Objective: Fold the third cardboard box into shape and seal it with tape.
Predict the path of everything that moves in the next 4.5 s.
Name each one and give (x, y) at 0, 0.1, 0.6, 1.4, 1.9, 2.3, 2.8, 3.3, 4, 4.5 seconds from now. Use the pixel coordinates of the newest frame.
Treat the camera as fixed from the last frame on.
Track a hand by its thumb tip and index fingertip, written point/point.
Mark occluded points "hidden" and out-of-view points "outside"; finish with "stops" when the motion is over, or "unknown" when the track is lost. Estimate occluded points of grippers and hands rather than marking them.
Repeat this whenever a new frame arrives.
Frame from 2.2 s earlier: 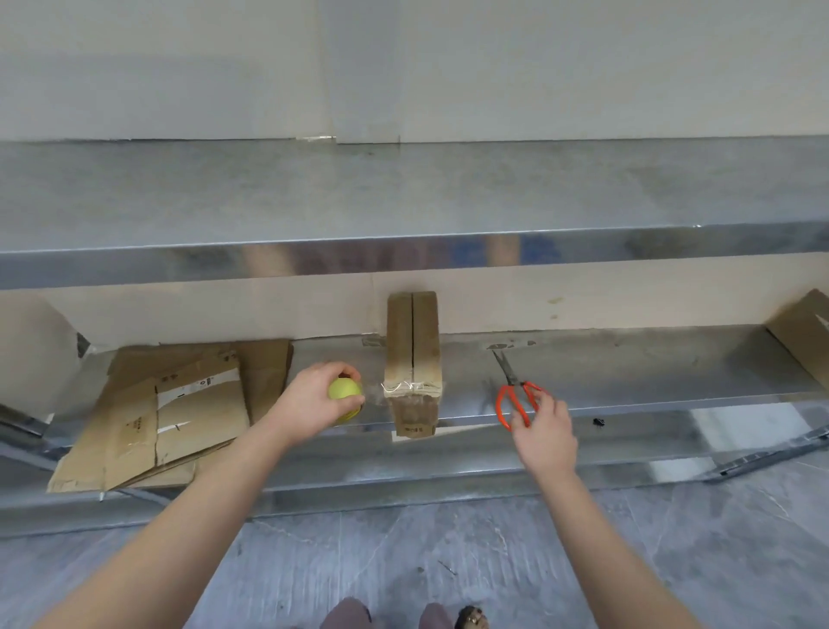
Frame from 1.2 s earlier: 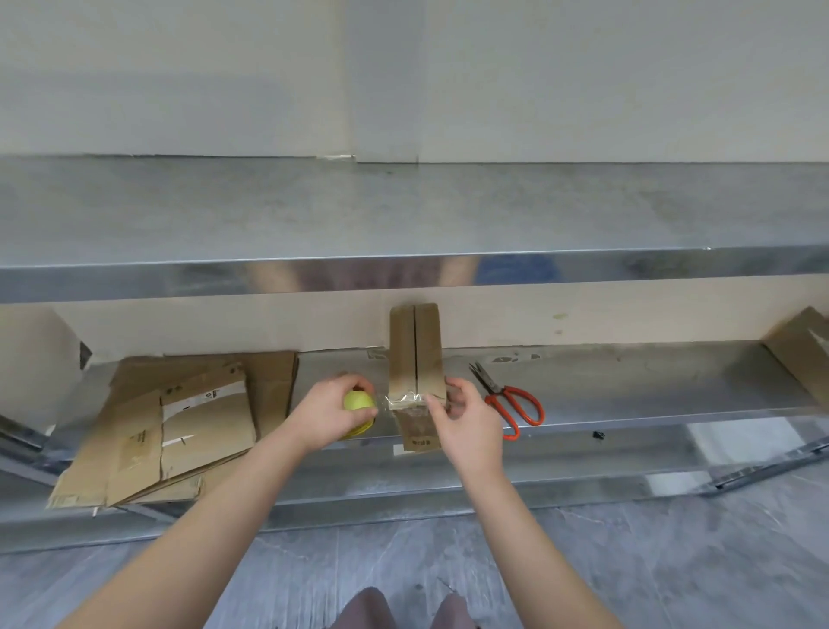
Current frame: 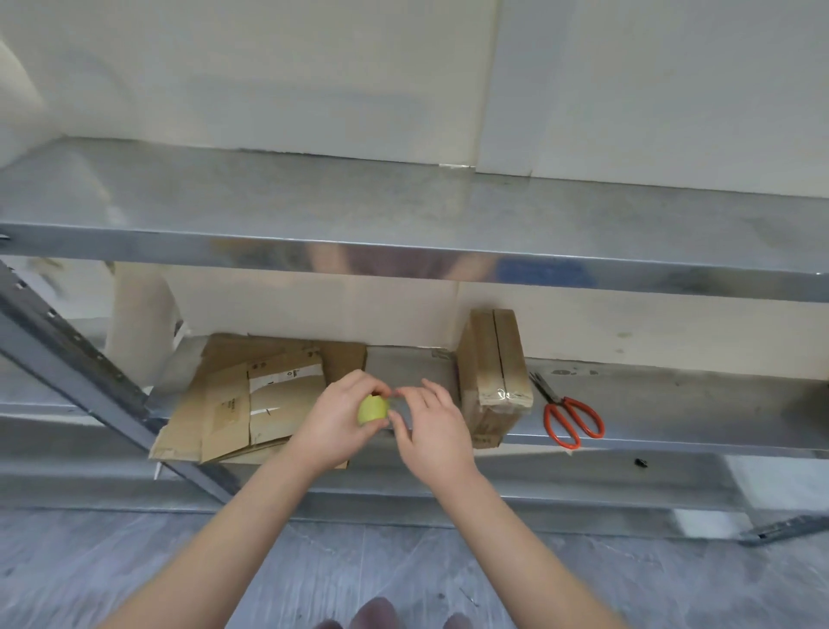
yellowish roll of clear tape: (373, 411) (369, 417) (350, 389) (362, 392) (355, 396) stops
narrow brown cardboard box: (494, 376) (494, 376) (494, 376) (494, 376) (494, 376) (494, 376) (496, 372) (495, 374) (498, 399) (521, 401)
left hand: (385, 424)/(387, 398) (383, 431)/(385, 405) (353, 413)/(363, 374) (375, 418)/(377, 391) (449, 446)/(448, 392) (490, 431)/(473, 386) (491, 400)/(483, 382) (487, 409)/(491, 378) (493, 396)/(479, 381) (508, 352)/(508, 349)
right hand: (393, 409)/(395, 390) (389, 411)/(391, 409) (388, 422)/(387, 428) (400, 413)/(415, 392) (470, 432)/(475, 395) (521, 425)/(523, 390) (515, 402)/(521, 386) (526, 407)/(520, 383) (523, 404)/(528, 375) (560, 357)/(549, 364)

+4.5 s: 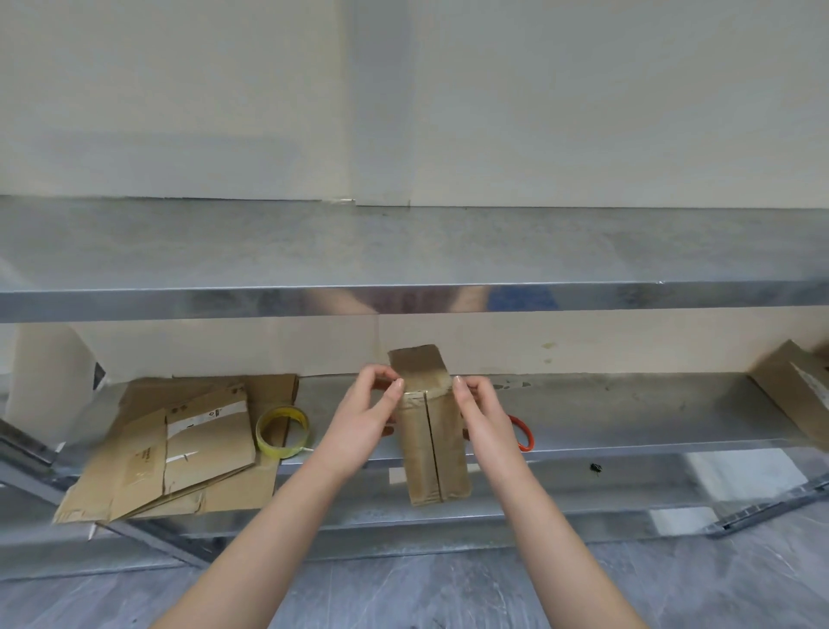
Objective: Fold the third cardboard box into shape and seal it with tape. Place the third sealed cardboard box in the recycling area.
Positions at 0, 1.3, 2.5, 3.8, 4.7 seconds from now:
narrow brown cardboard box: (429, 425) (397, 404) (507, 417) (747, 391) (764, 389)
left hand: (401, 379)/(401, 376) (368, 458)/(361, 395) (438, 463)/(438, 398) outside/(797, 403) (735, 515)/(700, 454)
right hand: (453, 380)/(448, 387) (386, 475)/(419, 424) (518, 476)/(540, 442) outside (778, 504)/(755, 445)

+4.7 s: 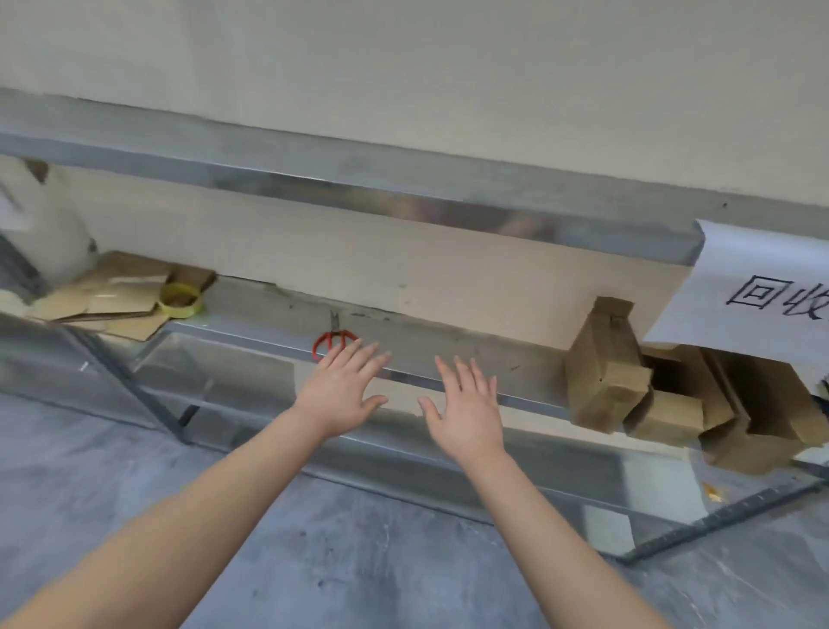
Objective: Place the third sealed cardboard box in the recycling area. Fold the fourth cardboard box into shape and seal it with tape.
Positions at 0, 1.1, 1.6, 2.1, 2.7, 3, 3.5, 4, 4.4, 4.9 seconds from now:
small cardboard box with white label strip: (114, 293) (114, 293) (114, 293) (101, 295) (111, 267) (159, 259) (242, 288) stops
left hand: (389, 393)/(390, 347) (31, 299)/(27, 278) (55, 297)/(66, 284) (57, 299)/(70, 280) (65, 261)/(72, 231) (106, 253)/(111, 216) (209, 300)/(209, 259) (220, 289)/(226, 269) (219, 288)/(230, 275) (222, 281)/(230, 259)
right hand: (422, 391)/(440, 353) (90, 294)/(111, 272) (99, 301)/(126, 288) (106, 302)/(136, 287) (104, 293)/(150, 268) (167, 283)/(200, 268) (253, 304)/(267, 295) (239, 293)/(272, 273) (244, 295)/(259, 280) (251, 298)/(277, 277)

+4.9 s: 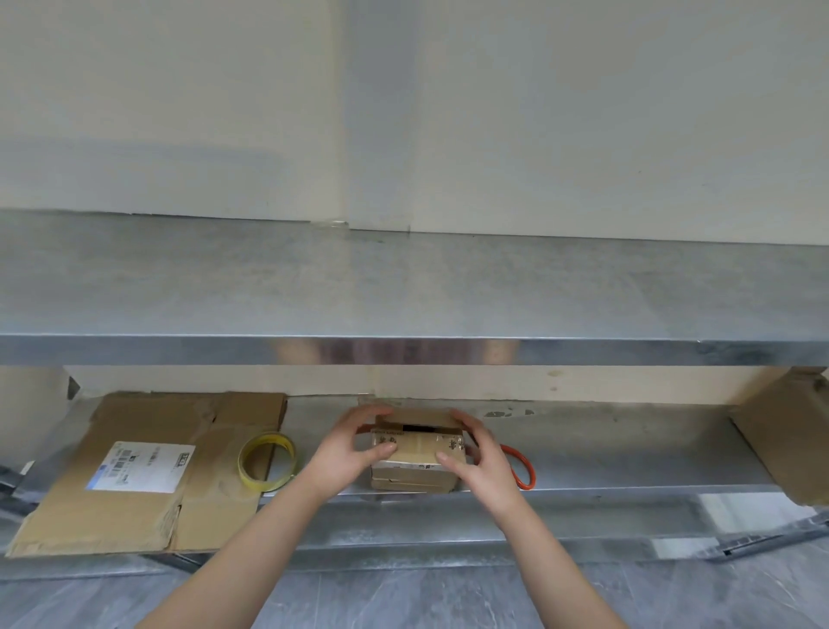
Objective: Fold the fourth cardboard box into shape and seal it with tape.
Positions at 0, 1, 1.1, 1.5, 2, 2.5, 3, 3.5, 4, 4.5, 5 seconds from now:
yellowish roll of clear tape: (268, 462) (268, 462) (268, 462) (268, 462) (268, 462) (270, 463) (244, 447) (319, 447) (343, 446) (357, 438) (364, 440)
small cardboard box with white label strip: (417, 450) (400, 462) stops
left hand: (397, 444)/(393, 406) (377, 448)/(375, 420) (377, 447)/(376, 419) (377, 449)/(374, 410) (257, 491)/(255, 448) (260, 487)/(262, 474) (238, 459)/(250, 439) (341, 454)/(334, 427) (369, 457)/(362, 424) (377, 446)/(378, 415) (387, 445)/(381, 429)
right hand: (435, 454)/(451, 411) (426, 448)/(428, 424) (426, 448)/(428, 425) (419, 448)/(424, 417) (285, 492)/(286, 448) (306, 478)/(305, 477) (294, 451)/(301, 441) (399, 451)/(402, 461) (453, 451)/(456, 461) (453, 435)/(450, 436) (450, 438)/(450, 438)

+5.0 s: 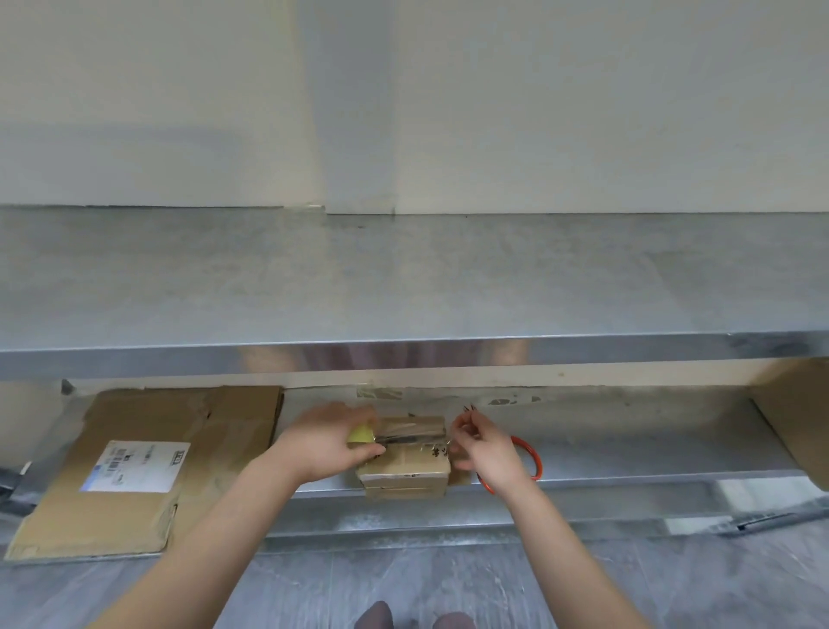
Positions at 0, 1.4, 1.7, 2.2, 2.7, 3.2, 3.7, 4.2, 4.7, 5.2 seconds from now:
red-handled scissors: (521, 454) (521, 454) (521, 454) (521, 454) (521, 454) (496, 452) (510, 454) (353, 549) (330, 522) (338, 511)
yellowish roll of clear tape: (360, 436) (349, 434) (313, 432) (316, 461) (315, 455) (313, 459) (310, 446) (307, 460) (308, 446) (306, 449)
left hand: (384, 441)/(378, 423) (366, 433)/(356, 410) (337, 437)/(327, 414) (344, 451)/(333, 435) (329, 457)/(328, 435) (329, 458)/(325, 435) (326, 447)/(324, 425) (324, 460)/(323, 436) (325, 446)/(326, 427) (324, 447)/(323, 430)
right hand: (452, 431)/(451, 430) (424, 452)/(440, 411) (423, 452)/(439, 411) (421, 453)/(437, 412) (441, 452)/(448, 410) (502, 493)/(510, 465) (533, 513)/(534, 483) (336, 567)/(368, 524) (304, 529)/(334, 522) (337, 518)/(342, 513)

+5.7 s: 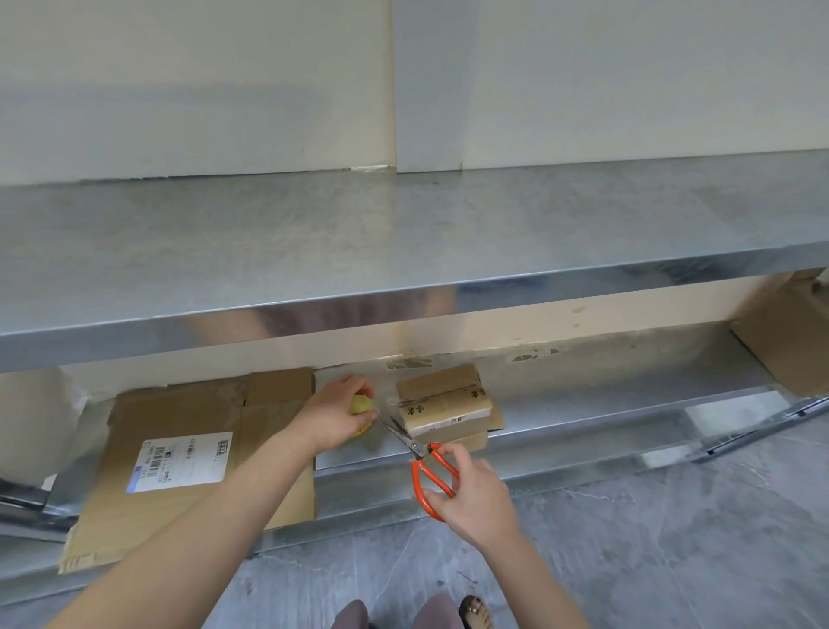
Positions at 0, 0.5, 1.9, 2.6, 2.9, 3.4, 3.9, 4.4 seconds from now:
red-handled scissors: (429, 467) (517, 454) (531, 395) stops
yellowish roll of clear tape: (360, 412) (365, 418) (365, 426) (362, 415) (365, 424) (363, 432) (355, 410) (349, 422)
left hand: (376, 410)/(371, 397) (381, 414)/(373, 398) (382, 431)/(374, 414) (371, 421)/(370, 408) (377, 427)/(373, 411) (379, 425)/(373, 413) (363, 414)/(363, 404) (365, 427)/(358, 412)
right hand: (415, 488)/(434, 452) (510, 474)/(519, 436) (471, 424)/(465, 390) (465, 427)/(463, 386) (465, 428)/(465, 386) (460, 413)/(461, 384) (460, 414)/(460, 384) (459, 417)/(455, 381)

